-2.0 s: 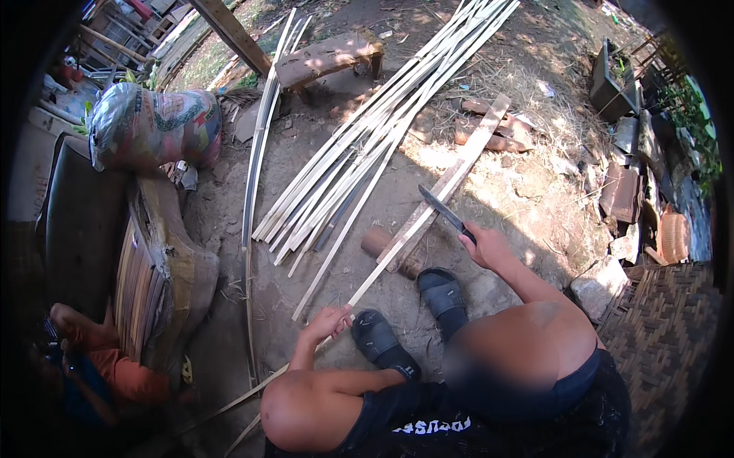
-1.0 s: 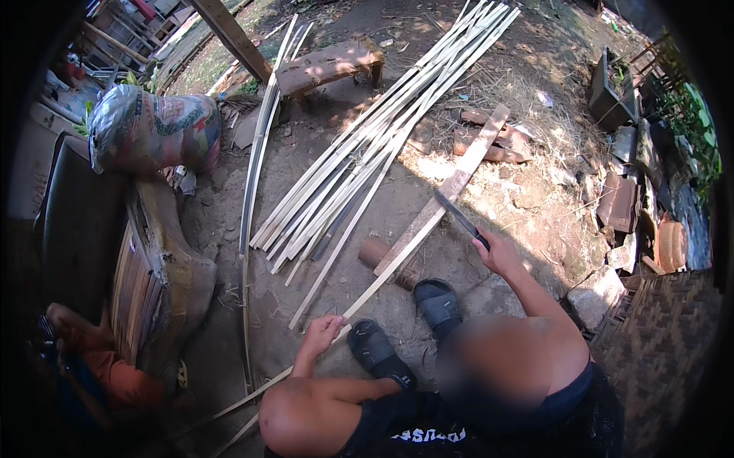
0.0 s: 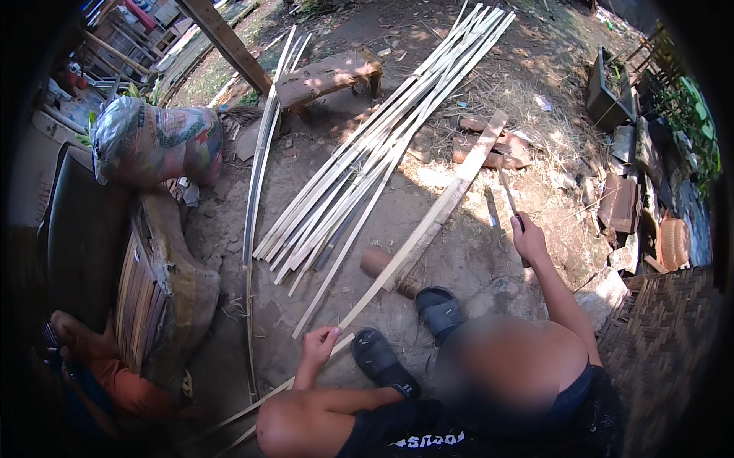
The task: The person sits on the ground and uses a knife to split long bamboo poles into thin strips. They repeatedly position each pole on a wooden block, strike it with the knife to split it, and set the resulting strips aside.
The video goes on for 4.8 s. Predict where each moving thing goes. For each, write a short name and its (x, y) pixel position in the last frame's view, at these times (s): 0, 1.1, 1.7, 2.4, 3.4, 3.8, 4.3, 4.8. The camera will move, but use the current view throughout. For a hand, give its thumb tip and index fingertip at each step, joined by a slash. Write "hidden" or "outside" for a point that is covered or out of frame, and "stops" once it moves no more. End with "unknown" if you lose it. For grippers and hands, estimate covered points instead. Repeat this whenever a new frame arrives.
knife with black handle: (513, 208) (454, 227) (470, 216) (479, 221) (468, 221) (477, 221) (487, 221) (475, 228)
thin bamboo strip: (346, 322) (348, 327) (338, 329) (265, 320) (294, 344) (249, 391) (260, 401) (278, 385)
thin bamboo strip: (381, 187) (381, 187) (381, 187) (381, 187) (381, 187) (381, 187) (381, 187) (385, 168)
left hand: (338, 330)/(339, 332) (342, 325)/(343, 348) (335, 324)/(338, 345) (291, 302)/(284, 309) (294, 343)/(294, 344) (303, 344)/(297, 343) (270, 391)/(251, 381) (314, 311)/(309, 306)
right hand: (507, 222)/(511, 214) (464, 250)/(466, 238) (479, 239)/(481, 227) (485, 239)/(487, 227) (479, 240)/(480, 228) (488, 235)/(487, 227) (489, 233)/(488, 225) (480, 245)/(482, 234)

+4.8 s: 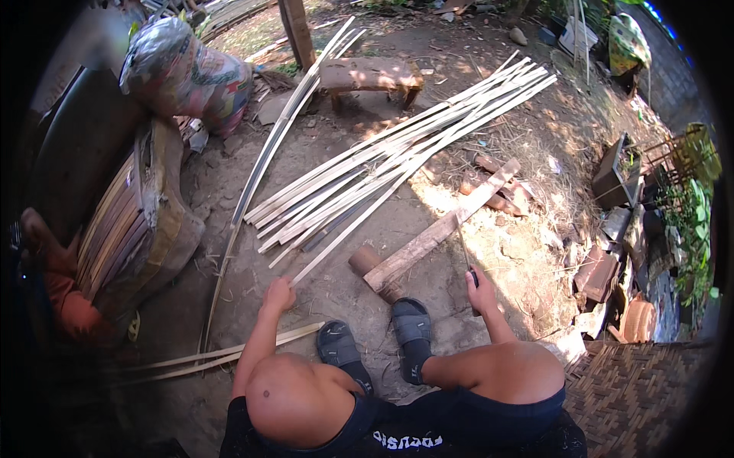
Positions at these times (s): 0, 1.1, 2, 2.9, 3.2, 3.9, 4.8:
knife with black handle: (468, 258) (374, 307) (404, 264) (356, 290) (430, 273) (414, 269) (440, 254)
thin bamboo strip: (407, 175) (487, 182) (470, 214) (461, 217) (464, 224) (443, 234) (436, 234)
left hand: (292, 287)/(288, 281) (402, 224)/(395, 236) (457, 231)/(451, 232) (436, 232)/(433, 231) (329, 264)/(316, 258) (317, 311)/(310, 323) (287, 327)/(281, 341)
right hand: (469, 274)/(472, 265) (405, 332)/(401, 312) (426, 309)/(419, 305) (394, 325)/(392, 328) (427, 306)/(433, 290) (428, 297)/(431, 286) (450, 283)/(454, 272)

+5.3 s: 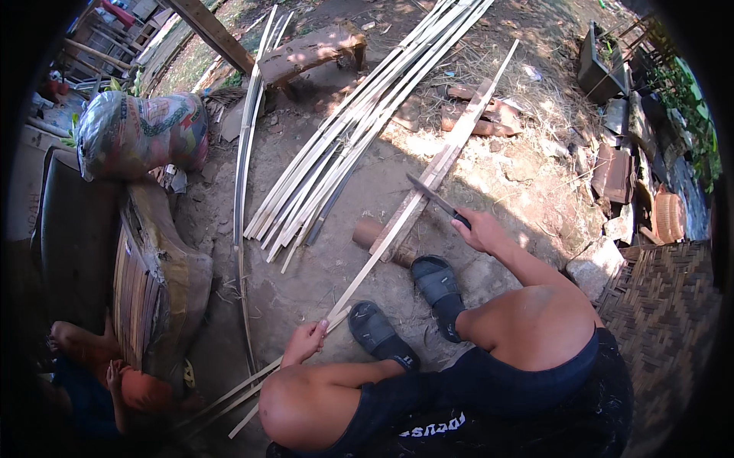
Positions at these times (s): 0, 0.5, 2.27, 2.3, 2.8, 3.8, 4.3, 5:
knife with black handle: (438, 200) (444, 204) (463, 188) (461, 186) (408, 245) (454, 248) (476, 250) (476, 250)
thin bamboo strip: (422, 189) (411, 219) (351, 284) (351, 282) (348, 291) (280, 363) (290, 349) hidden
small bunch of bamboo strips: (243, 385) (243, 385) (243, 385) (243, 385) (243, 385) (243, 385) (280, 357) (270, 350)
left hand: (327, 321)/(326, 335) (313, 340)/(310, 356) (312, 329)/(311, 340) (313, 332)/(312, 342) (340, 298)/(344, 318) (321, 327)/(319, 333) (281, 353)/(289, 370) (273, 345)/(279, 342)
right hand: (453, 229)/(455, 218) (467, 222)/(469, 208) (472, 217)/(475, 204) (470, 219)/(473, 207) (445, 253)/(443, 239) (488, 231)/(491, 224) (490, 246)/(493, 238) (435, 123)/(419, 104)

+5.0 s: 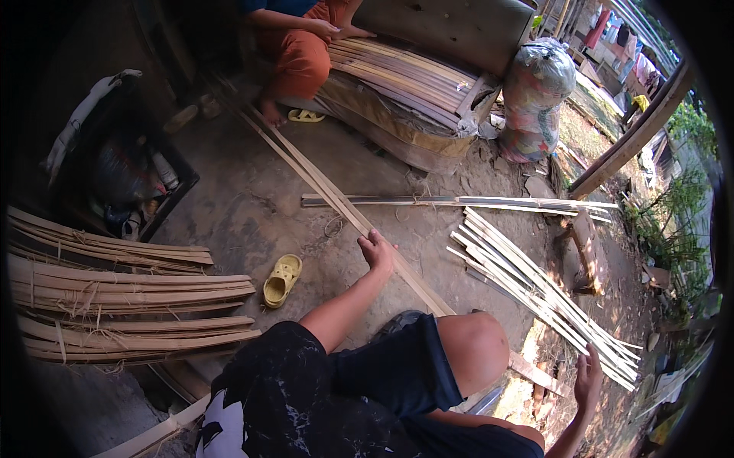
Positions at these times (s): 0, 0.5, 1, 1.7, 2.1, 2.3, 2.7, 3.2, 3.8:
small bunch of bamboo strips: (361, 226) (358, 219) (362, 220) (375, 225) (373, 223) (376, 226) (366, 231) (356, 225) (367, 222)
left hand: (373, 231)/(373, 237) (419, 264)/(424, 265) (402, 257)/(422, 260) (403, 259)/(423, 258) (407, 259)/(425, 258) (410, 259)/(428, 259) (403, 260)/(418, 267) (401, 267)/(414, 271) (466, 322)/(471, 322)
right hand: (579, 358)/(584, 346) (467, 326)/(472, 311) (472, 314)/(479, 305) (483, 314)/(493, 307) (486, 315)/(491, 310) (485, 318)/(486, 314) (481, 324)/(481, 311) (486, 316)/(489, 312) (474, 321)/(474, 320)

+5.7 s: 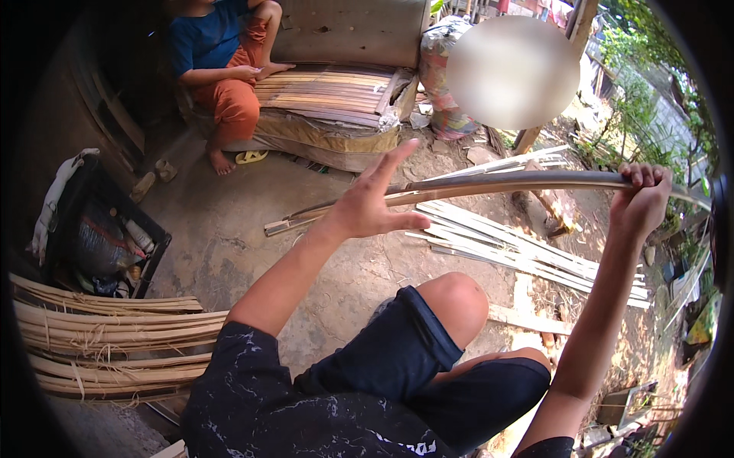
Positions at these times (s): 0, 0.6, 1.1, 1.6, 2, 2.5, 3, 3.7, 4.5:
small bunch of bamboo strips: (528, 181) (578, 150) (506, 121) (574, 164) (593, 201) (578, 256) (547, 288) (527, 301) (523, 305)
left hand: (428, 229)/(415, 144) (475, 215)/(457, 221) (429, 210)/(420, 220) (433, 245)/(422, 246) (400, 251)/(392, 261) (421, 274)/(406, 284) (424, 288)/(407, 293) (426, 304)/(415, 309) (411, 310)/(403, 310)

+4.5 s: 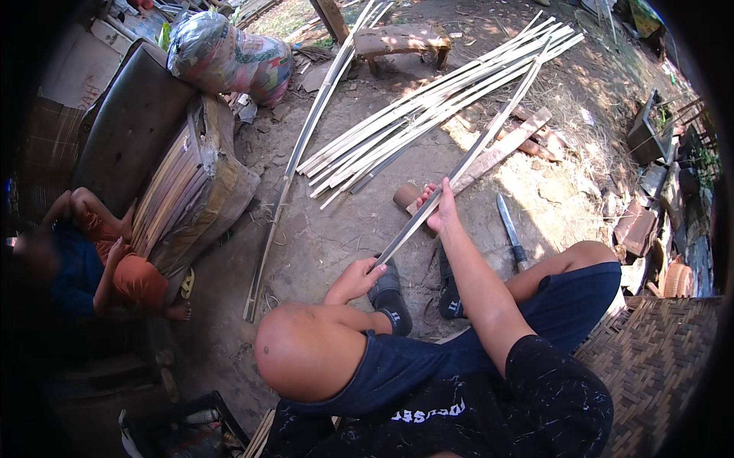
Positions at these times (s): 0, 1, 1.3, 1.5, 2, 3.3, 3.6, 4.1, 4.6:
small bunch of bamboo strips: (470, 158) (464, 151) (459, 153) (453, 168) (387, 214) (422, 181) (435, 166) (424, 152) (449, 180)
left hand: (385, 268)/(382, 273) (387, 296)/(374, 289) (372, 299)/(366, 299) (357, 311)/(351, 310) (332, 279)/(321, 283) (318, 308)/(308, 295) (318, 320)/(307, 308) (322, 328)/(313, 320) (313, 322)/(306, 314)
right hand: (447, 177)/(432, 186) (450, 162)/(436, 173) (457, 149)/(441, 158) (447, 165)/(431, 170) (344, 262)/(327, 230) (403, 157)/(424, 137) (471, 136)/(444, 134) (441, 138)/(419, 140) (448, 185)/(431, 187)

